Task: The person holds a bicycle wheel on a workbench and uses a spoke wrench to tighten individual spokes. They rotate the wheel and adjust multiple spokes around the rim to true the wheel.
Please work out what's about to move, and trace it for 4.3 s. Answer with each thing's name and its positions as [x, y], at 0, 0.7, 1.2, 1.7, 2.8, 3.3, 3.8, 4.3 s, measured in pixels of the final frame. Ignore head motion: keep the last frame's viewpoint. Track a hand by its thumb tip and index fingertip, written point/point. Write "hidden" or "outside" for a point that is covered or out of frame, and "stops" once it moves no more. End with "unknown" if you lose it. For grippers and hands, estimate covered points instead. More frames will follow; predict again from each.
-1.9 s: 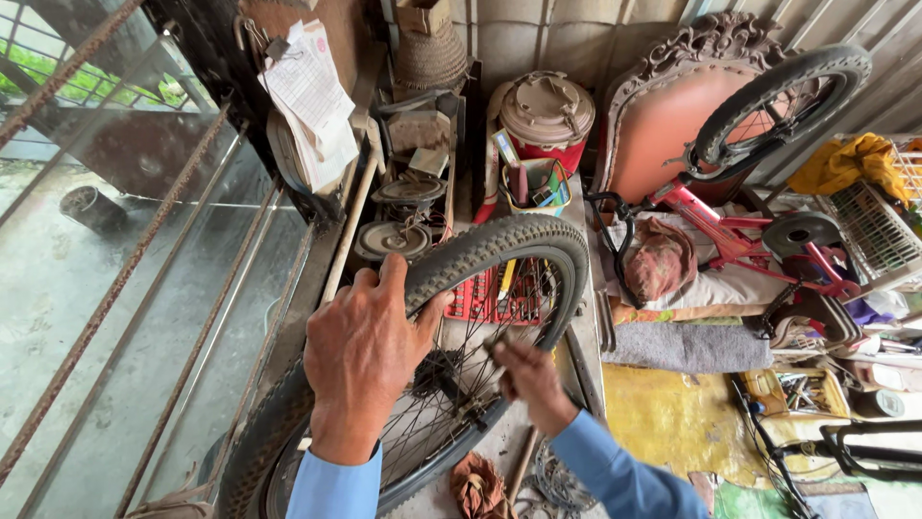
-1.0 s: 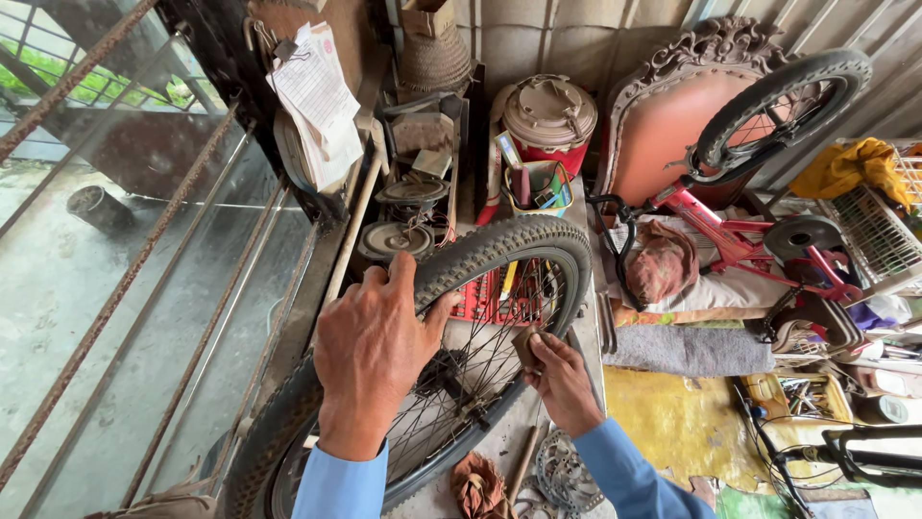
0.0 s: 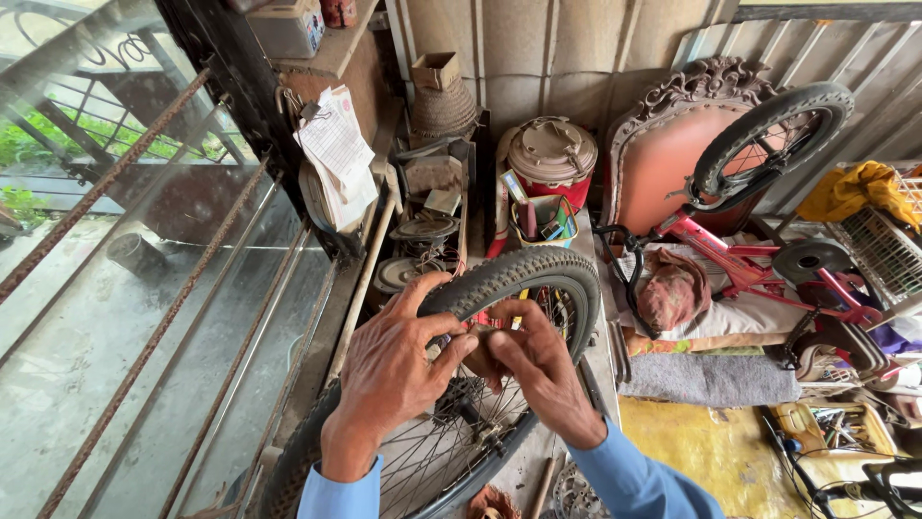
left hand: [472, 346]/[459, 336] [469, 345]/[455, 337] [476, 337]/[459, 336] [470, 344]/[465, 337] [484, 362]/[467, 340] [473, 345]/[464, 343] [468, 351]/[463, 341] [463, 358]/[466, 342]
right hand: [501, 337]/[495, 325] [501, 352]/[509, 331] [503, 366]/[507, 350] [502, 363]/[494, 347] [491, 347]/[488, 320] [493, 364]/[481, 338] [507, 352]/[493, 346] [503, 361]/[495, 359]

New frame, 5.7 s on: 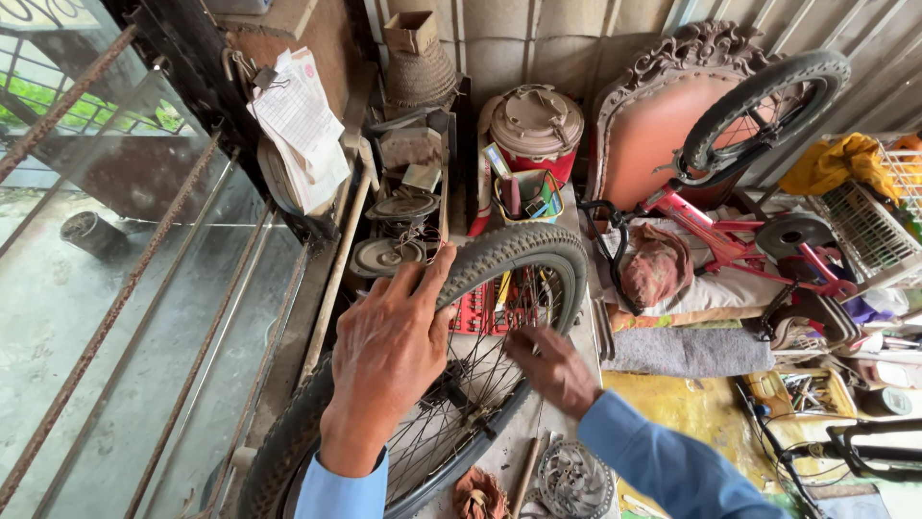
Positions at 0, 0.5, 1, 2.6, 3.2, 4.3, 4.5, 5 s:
black bicycle wheel with knobby tire: [436, 382] [436, 379] [435, 378] [430, 383] [428, 387] [410, 424] [424, 420] [422, 407]
small brown piece of sandpaper: [514, 342] [521, 325] [515, 358] [518, 305] [516, 349] [476, 361] [481, 344] [475, 343]
left hand: [444, 314]/[447, 244] [438, 307]/[442, 241] [428, 305]/[431, 241] [434, 300]/[436, 238] [435, 319]/[432, 249] [448, 351]/[438, 274] [452, 353]/[447, 274] [445, 327]/[438, 257]
right hand: [516, 338]/[514, 323] [518, 333]/[512, 315] [510, 366]/[505, 349] [553, 296]/[527, 294] [514, 361]/[509, 348] [473, 368]/[472, 355] [473, 359]/[472, 348] [475, 355]/[472, 336]

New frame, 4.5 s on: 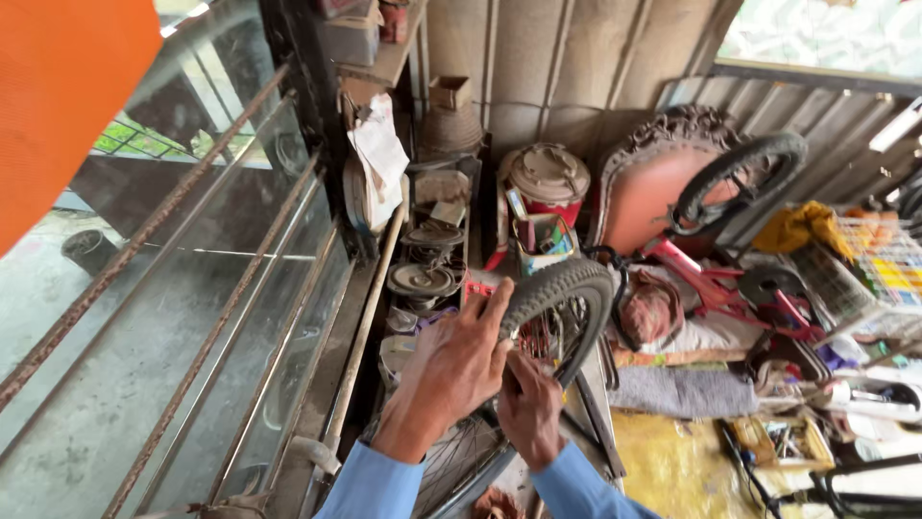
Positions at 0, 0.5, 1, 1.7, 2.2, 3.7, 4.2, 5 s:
black bicycle wheel with knobby tire: [478, 407] [477, 394] [469, 390] [471, 386] [474, 390] [477, 387] [472, 384] [481, 390]
small brown piece of sandpaper: [513, 355] [507, 354] [490, 353] [492, 361] [492, 369] [501, 371] [499, 376] [468, 404]
left hand: [504, 348]/[502, 280] [498, 325]/[496, 265] [481, 314]/[480, 259] [483, 313]/[481, 252] [489, 319]/[485, 258] [490, 317]/[487, 257] [484, 312]/[482, 252] [501, 327]/[500, 263]
right hand: [505, 368]/[505, 358] [506, 365]/[504, 348] [492, 368]/[489, 349] [493, 366]/[492, 352] [494, 374]/[494, 361] [497, 377]/[498, 365] [498, 381]/[496, 365] [470, 422]/[466, 407]

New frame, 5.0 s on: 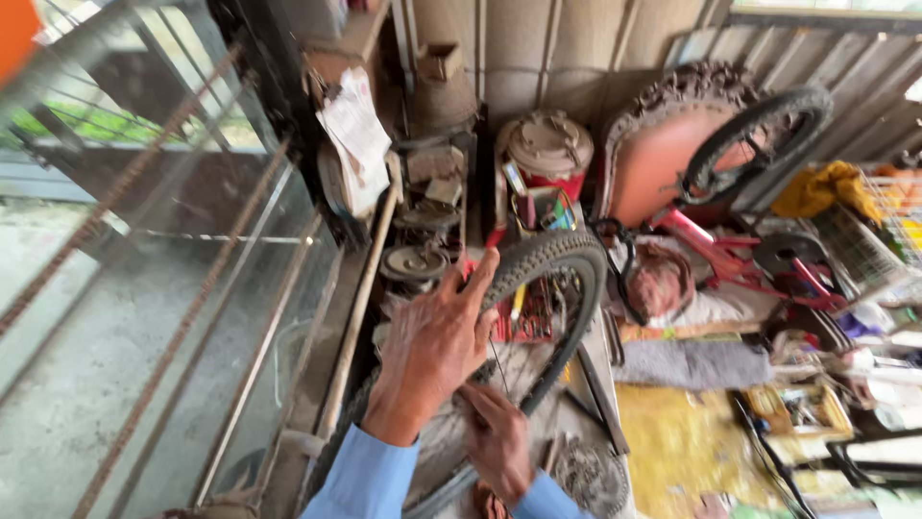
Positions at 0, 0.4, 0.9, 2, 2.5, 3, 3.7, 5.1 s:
black bicycle wheel with knobby tire: [470, 383] [472, 388] [463, 384] [472, 368] [452, 358] [451, 359] [452, 354] [459, 362]
small brown piece of sandpaper: [465, 391] [474, 402] [469, 392] [479, 372] [470, 353] [473, 340] [471, 335] [477, 330]
left hand: [490, 317]/[487, 250] [498, 329]/[495, 260] [494, 312]/[489, 246] [489, 332]/[461, 243] [456, 308]/[425, 240] [461, 271]/[431, 284] [461, 278]/[429, 289] [474, 284]/[442, 293]
right hand: [468, 408]/[463, 394] [469, 412]/[465, 394] [467, 403]/[465, 385] [486, 387]/[484, 369] [470, 367]/[472, 348] [472, 361]/[474, 333] [474, 364]/[474, 333] [483, 336]/[472, 323]

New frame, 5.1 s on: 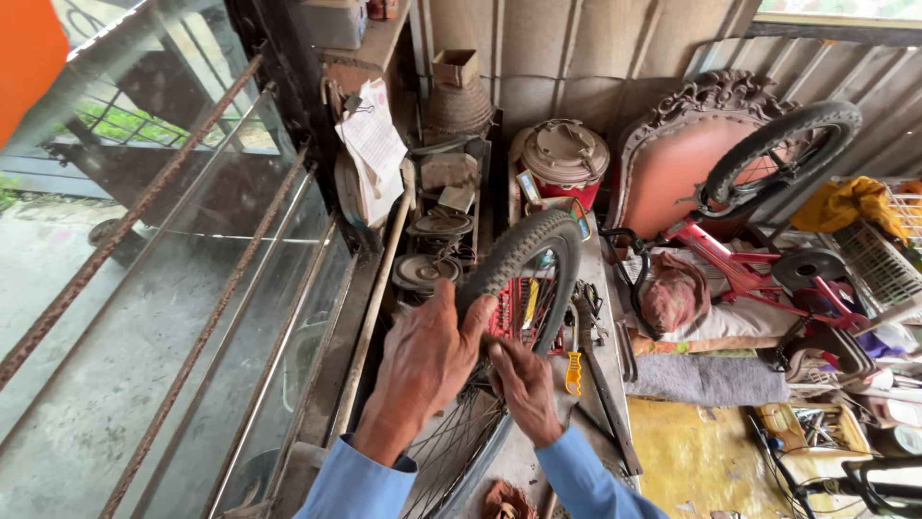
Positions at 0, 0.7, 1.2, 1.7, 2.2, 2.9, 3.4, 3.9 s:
small brown piece of sandpaper: [488, 343] [503, 383] [471, 382] [476, 384] [480, 394] [505, 387] [497, 388] [486, 381]
left hand: [489, 300]/[455, 308] [499, 317]/[446, 288] [497, 311]/[447, 284] [501, 318]/[453, 296] [501, 318]/[450, 291] [509, 322]/[465, 307] [504, 320]/[456, 290] [491, 315]/[442, 289]
right hand: [494, 349]/[483, 336] [510, 398]/[503, 377] [473, 399]/[466, 379] [476, 400]/[469, 378] [492, 425]/[484, 399] [511, 403]/[508, 379] [502, 406]/[498, 381] [487, 399]/[482, 374]

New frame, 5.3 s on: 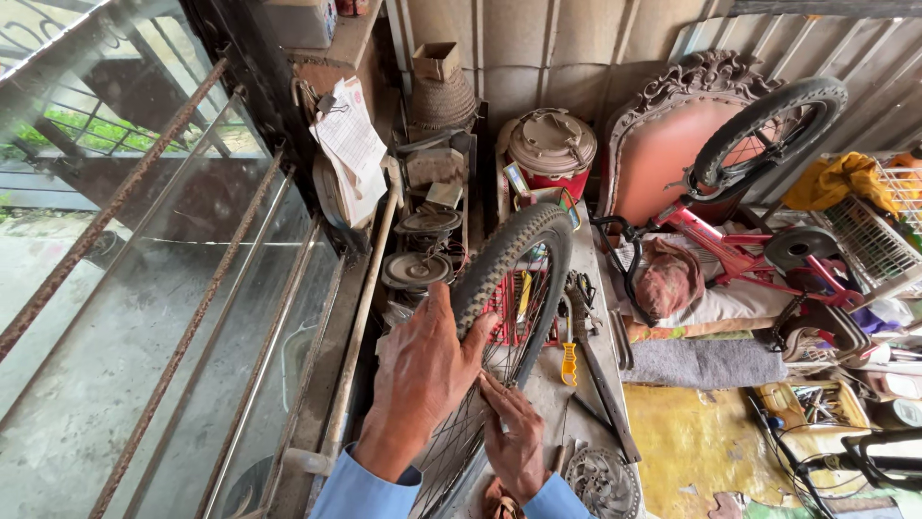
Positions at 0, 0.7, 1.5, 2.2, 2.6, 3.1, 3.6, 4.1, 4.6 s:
small brown piece of sandpaper: [483, 379] [481, 377] [480, 374] [508, 378] [494, 364] [476, 410] hidden hidden hidden
left hand: [493, 314]/[446, 294] [501, 319]/[455, 296] [475, 303]/[428, 293] [487, 308]/[443, 294] [494, 314]/[449, 296] [492, 314]/[449, 300] [495, 313]/[449, 293] [510, 324]/[466, 312] [501, 310]/[457, 299]
right hand: [484, 403]/[480, 376] [469, 413]/[459, 395] [484, 400]/[475, 376] [516, 396]/[512, 376] [504, 380]/[498, 360] [488, 434]/[473, 411] [441, 470]/[431, 445] [488, 454]/[470, 422] [454, 465]/[442, 455]

